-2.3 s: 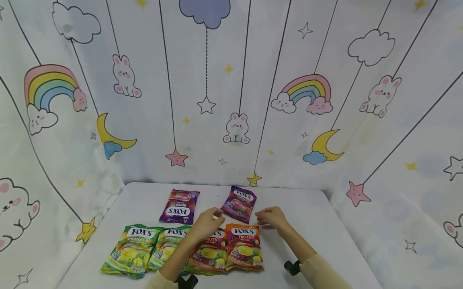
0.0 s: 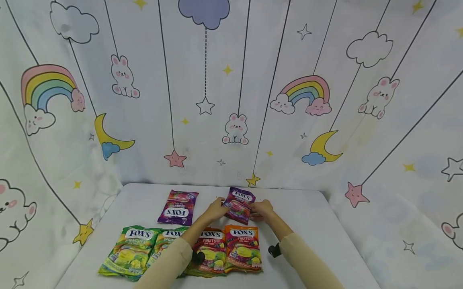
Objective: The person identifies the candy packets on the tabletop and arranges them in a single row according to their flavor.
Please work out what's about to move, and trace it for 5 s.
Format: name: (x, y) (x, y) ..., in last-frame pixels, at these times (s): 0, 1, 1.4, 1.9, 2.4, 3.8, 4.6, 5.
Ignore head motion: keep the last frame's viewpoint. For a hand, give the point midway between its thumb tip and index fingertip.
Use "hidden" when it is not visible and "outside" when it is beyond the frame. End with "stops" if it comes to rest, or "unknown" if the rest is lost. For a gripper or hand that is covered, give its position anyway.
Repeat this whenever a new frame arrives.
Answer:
purple Fox's berries candy packet: (239, 205) (239, 205) (238, 205) (239, 204) (240, 202) (248, 203) (255, 209) (261, 212)
left hand: (228, 205) (228, 205) (229, 205) (229, 202) (230, 202) (237, 205) (245, 211) (250, 215)
right hand: (256, 206) (250, 208) (252, 207) (253, 205) (253, 203) (262, 205) (270, 210) (276, 213)

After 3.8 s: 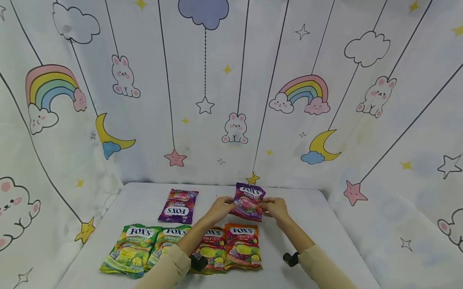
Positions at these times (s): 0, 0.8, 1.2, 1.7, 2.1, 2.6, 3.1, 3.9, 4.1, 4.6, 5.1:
purple Fox's berries candy packet: (247, 201) (255, 207) (261, 210) (266, 217) (270, 224) (274, 231) (275, 237) (278, 245) (278, 245) (276, 246) (274, 243)
left hand: (237, 203) (244, 209) (249, 213) (255, 221) (259, 228) (263, 236) (265, 243) (267, 251) (267, 251) (263, 249) (257, 241)
right hand: (261, 203) (269, 208) (275, 211) (281, 217) (285, 224) (288, 231) (289, 237) (292, 244) (292, 245) (293, 242) (279, 223)

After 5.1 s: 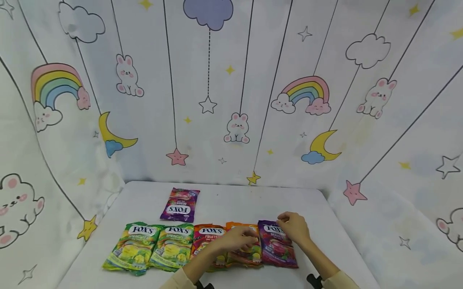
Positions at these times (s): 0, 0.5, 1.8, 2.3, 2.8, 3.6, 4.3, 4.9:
left hand: (258, 240) (246, 225) (209, 207) (196, 204) (183, 201) (168, 203) stops
right hand: (280, 221) (259, 211) (221, 199) (211, 202) (205, 205) (196, 208) (193, 207) (194, 204)

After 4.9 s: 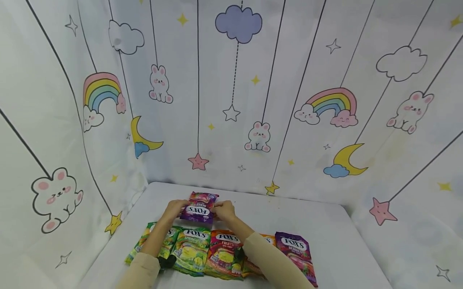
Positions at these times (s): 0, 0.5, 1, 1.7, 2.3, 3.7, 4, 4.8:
purple Fox's berries candy packet: (200, 208) (206, 204) (213, 202) (220, 201) (226, 202) (250, 209) (254, 211) (264, 216)
left hand: (189, 203) (195, 200) (201, 198) (207, 198) (213, 199) (235, 206) (240, 207) (249, 213)
right hand: (213, 208) (220, 204) (225, 202) (233, 203) (240, 203) (264, 211) (268, 212) (278, 217)

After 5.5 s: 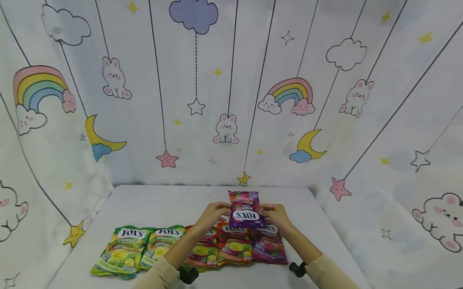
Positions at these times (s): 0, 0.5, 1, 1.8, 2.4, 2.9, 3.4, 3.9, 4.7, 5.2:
purple Fox's berries candy packet: (246, 210) (255, 214) (260, 218) (273, 225) (282, 229) (288, 231) (293, 235) (297, 239) (299, 241) (300, 242)
left hand: (232, 209) (241, 214) (246, 218) (259, 225) (270, 227) (280, 234) (286, 239) (291, 242) stops
right hand: (260, 210) (270, 214) (275, 218) (288, 226) (297, 230) (303, 232) (308, 236) (311, 239) (314, 242) (315, 243)

